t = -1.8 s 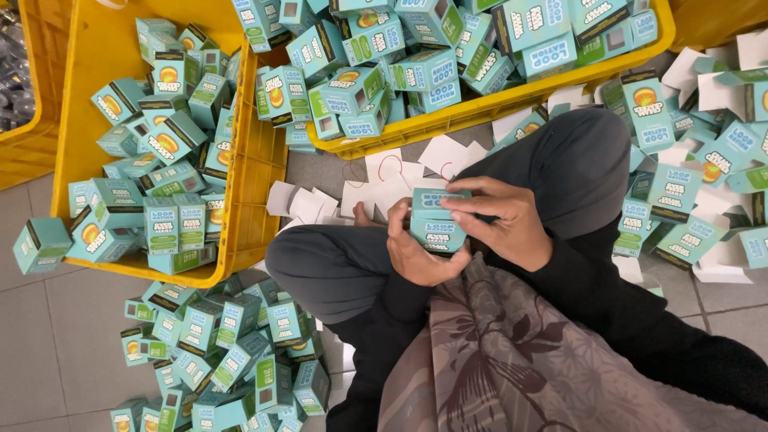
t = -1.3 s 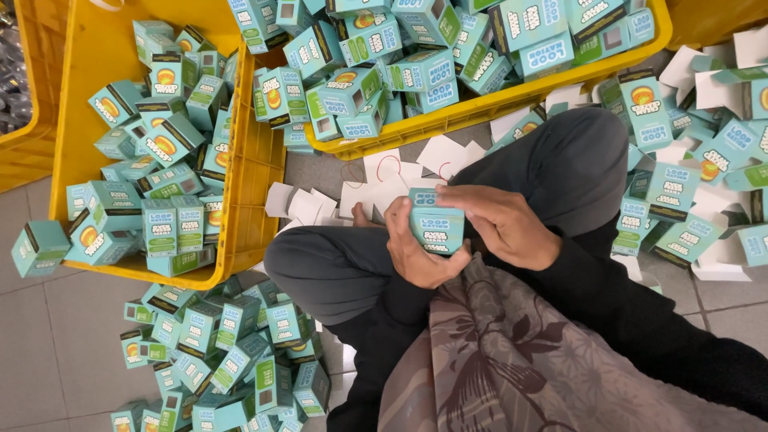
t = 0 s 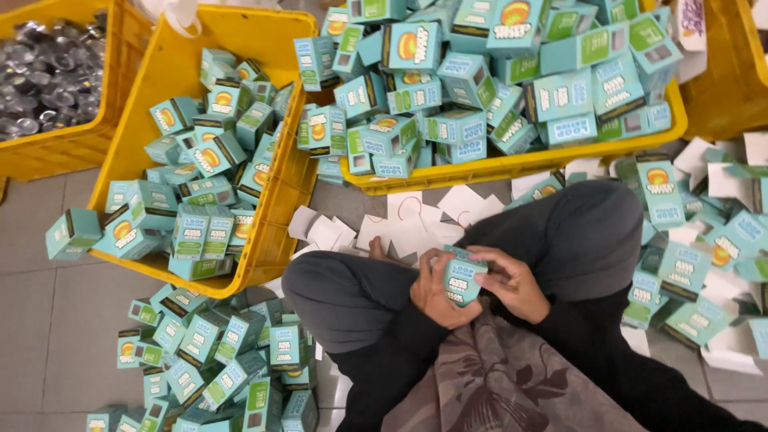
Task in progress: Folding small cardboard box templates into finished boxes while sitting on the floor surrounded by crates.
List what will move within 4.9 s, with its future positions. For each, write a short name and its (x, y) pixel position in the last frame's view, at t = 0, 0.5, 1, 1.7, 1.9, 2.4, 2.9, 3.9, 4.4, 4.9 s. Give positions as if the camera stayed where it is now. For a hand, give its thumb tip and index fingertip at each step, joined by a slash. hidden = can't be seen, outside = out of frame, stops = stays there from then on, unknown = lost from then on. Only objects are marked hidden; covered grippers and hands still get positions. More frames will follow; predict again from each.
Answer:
teal printed cardboard box: (462, 276) (359, 206) (233, 119) hidden hidden hidden hidden hidden hidden hidden
teal printed cardboard box: (660, 192) (660, 192) (660, 192) (660, 192) (660, 192) (660, 192) (660, 192) (510, 211) (463, 237) (450, 251)
white cardboard insert: (462, 204) (462, 204) (462, 204) (462, 204) (447, 212) (429, 214) hidden hidden hidden hidden
left hand: (479, 295)/(454, 254) (394, 220)/(332, 190) (239, 151)/(181, 156) (354, 224)/(342, 210) (355, 222)/(343, 208) (354, 219)/(342, 204) (354, 220)/(341, 205) (512, 244)/(499, 202) (493, 255)/(454, 224) (455, 267)/(433, 233)
right hand: (474, 277)/(468, 255) (479, 261)/(482, 226) (471, 266)/(465, 247) (449, 232)/(478, 190) (452, 233)/(471, 196) (439, 220)/(440, 212) (619, 151)/(629, 131) (540, 220)/(535, 200) (499, 247)/(492, 185) (490, 229)/(482, 256)

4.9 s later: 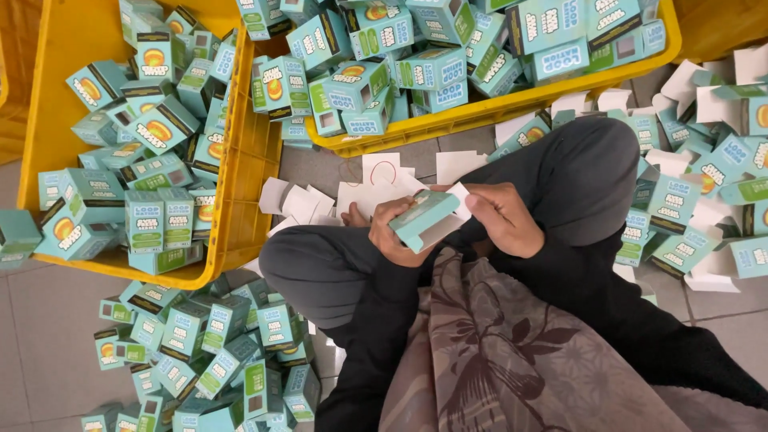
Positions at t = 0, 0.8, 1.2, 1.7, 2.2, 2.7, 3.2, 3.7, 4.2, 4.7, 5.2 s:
teal printed cardboard box: (428, 218) (365, 169) (310, 156) (316, 155) (325, 159) (320, 158) (325, 160) (392, 164) (454, 171) (454, 167) (449, 162)
white cardboard insert: hidden hidden hidden (391, 199) (382, 201) (433, 166) (601, 163) (608, 162) (554, 175) (477, 167) (456, 175)
left hand: (436, 240)/(408, 204) (390, 179)/(349, 165) (343, 161)/(293, 157) (344, 159)/(300, 155) (352, 164)/(301, 158) (351, 162)/(307, 158) (353, 160)/(316, 159) (416, 182)/(375, 161) (465, 185)/(433, 164) (461, 176)/(440, 160) (455, 168)/(435, 159)
right hand: (469, 193)/(463, 222) (431, 188)/(426, 185) (456, 185)/(455, 153) (416, 197)/(399, 174) (396, 215)/(372, 198) (452, 179)/(452, 175) (594, 205)/(610, 182) (608, 184)/(619, 153) (557, 191)/(560, 167) (480, 170)/(464, 172) (463, 164)/(454, 155)

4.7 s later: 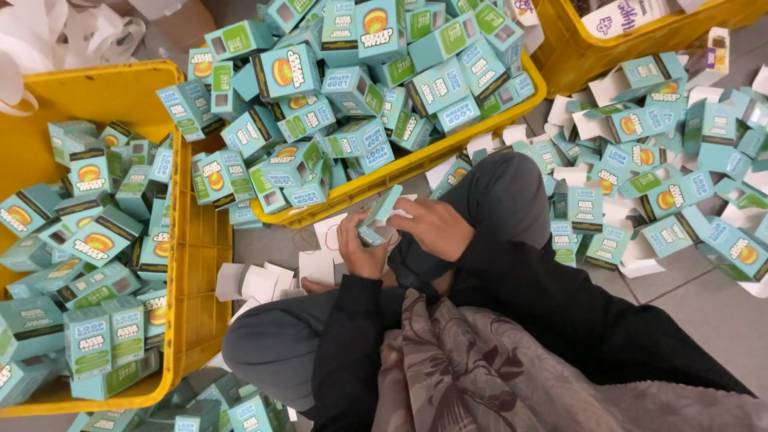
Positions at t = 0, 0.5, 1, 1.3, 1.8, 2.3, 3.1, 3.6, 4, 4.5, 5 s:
teal printed cardboard box: (380, 218) (375, 214) (377, 221) (376, 224) (372, 227) (371, 228) (386, 246) (400, 268) (400, 265) (396, 244) (402, 240)
white cardboard insert: (397, 215) (382, 225) hidden hidden hidden hidden hidden hidden hidden hidden hidden
left hand: (389, 226)/(367, 215) (383, 219)/(362, 215) (383, 224)/(365, 220) (394, 235)/(362, 222) (387, 229)/(358, 225) (375, 227)/(356, 227) (406, 259)/(340, 235) (413, 271)/(383, 255) (412, 272)/(382, 249) (424, 259)/(364, 221) (425, 254)/(365, 215)
right hand: (400, 216)/(387, 221) (386, 215)/(377, 208) (386, 218)/(391, 228) (386, 212)/(392, 227) (382, 224)/(389, 234) (376, 230)/(383, 237) (406, 249)/(405, 209) (410, 260)/(408, 247) (411, 256)/(410, 185) (409, 238)/(409, 215) (411, 220)/(397, 212)

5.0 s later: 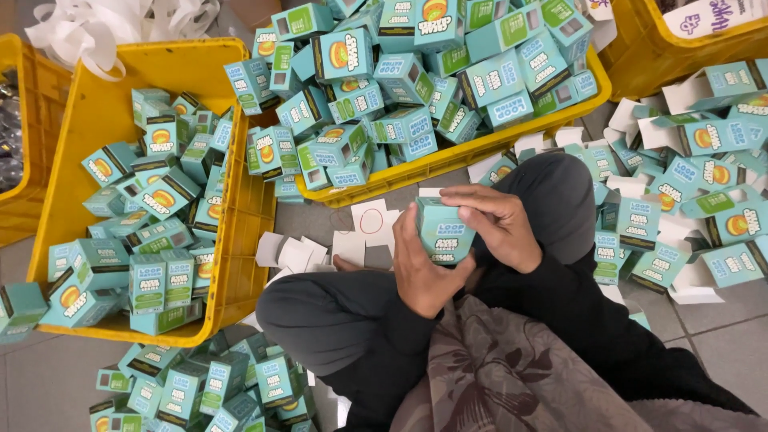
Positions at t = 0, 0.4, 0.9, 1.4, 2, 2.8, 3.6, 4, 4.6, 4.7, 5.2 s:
teal printed cardboard box: (445, 230) (462, 240) (472, 246) (473, 249) (471, 250) (136, 237) (182, 197) stops
teal printed cardboard box: (637, 222) (637, 222) (637, 222) (637, 222) (637, 222) hidden (630, 221) outside (554, 242) (535, 255) (471, 240)
left hand: (468, 247)/(411, 200) (485, 254)/(444, 204) (495, 266)/(440, 207) (495, 269)/(444, 210) (493, 265)/(458, 217) (170, 248)/(120, 256) (297, 243)/(277, 230) (302, 243)/(284, 231) (565, 273)/(528, 189) (556, 282)/(524, 206) (454, 237)/(458, 225)
right hand: (457, 211)/(444, 201) (467, 231)/(459, 206) (471, 237)/(458, 212) (471, 246)/(456, 221) (478, 248)/(470, 225) (608, 193)/(619, 169) (640, 222)/(660, 229) outside (574, 187)/(560, 167) (536, 210)/(529, 188) (471, 250)/(483, 200)

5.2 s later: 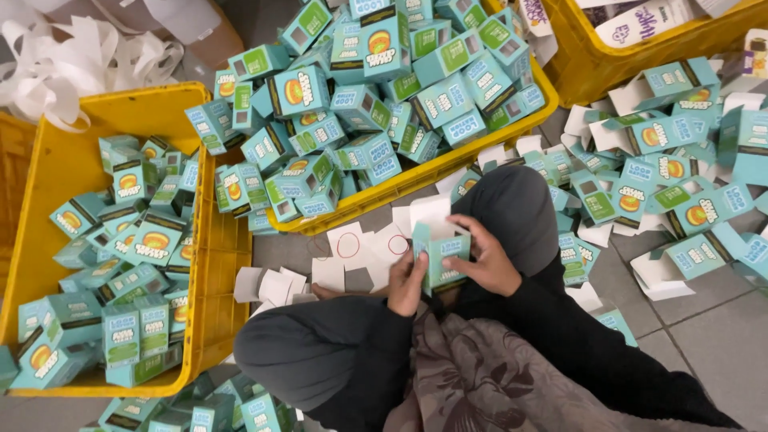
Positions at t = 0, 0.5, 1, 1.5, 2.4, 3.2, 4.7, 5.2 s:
teal printed cardboard box: (442, 256) (393, 249) (373, 270) (323, 272) (298, 260) (304, 261) (322, 255) (308, 262)
white cardboard insert: (410, 219) (410, 219) (410, 219) (410, 219) (410, 219) (417, 223) (363, 245) (377, 248)
left hand: (426, 255)/(430, 242) (373, 242)/(386, 238) (380, 266)/(364, 269) (333, 278)/(320, 257) (333, 277)/(302, 253) (336, 273)/(306, 250) (349, 261)/(324, 244) (336, 254)/(304, 260)
right hand: (442, 266)/(448, 217) (408, 294)/(403, 232) (412, 280)/(405, 274) (445, 230)/(434, 212) (390, 270)/(366, 241) (414, 202)/(407, 219) (364, 244)/(358, 235) (377, 254)/(370, 241)

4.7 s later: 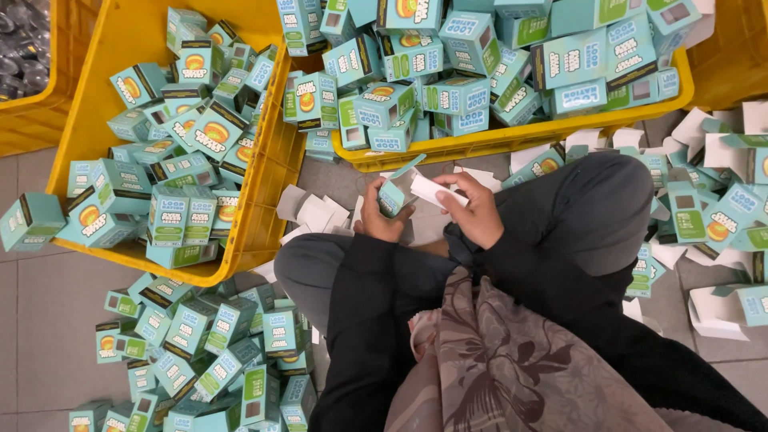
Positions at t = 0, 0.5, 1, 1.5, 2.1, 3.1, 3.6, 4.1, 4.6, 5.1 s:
teal printed cardboard box: (394, 193) (390, 198) (404, 195) (415, 193) (418, 193) (422, 189) (433, 217) (450, 241) (450, 225) (445, 221)
white cardboard insert: (437, 193) (464, 201) (447, 211) (447, 207) hidden hidden hidden hidden hidden hidden
left hand: (409, 205)/(388, 182) (406, 196)/(372, 194) (410, 199)/(388, 195) (400, 196)/(401, 198) (397, 198)/(405, 196) (417, 201)/(406, 185) (456, 235)/(389, 189) (467, 258)/(433, 217) (465, 244)/(422, 199) (481, 242)/(401, 199)
right hand: (439, 193)/(435, 181) (463, 207)/(459, 191) (448, 210)/(442, 198) (432, 199)/(430, 201) (434, 207)/(436, 220) (425, 202)/(420, 213) (467, 214)/(461, 170) (455, 228)/(461, 219) (460, 211)/(469, 199) (451, 218)/(456, 199)

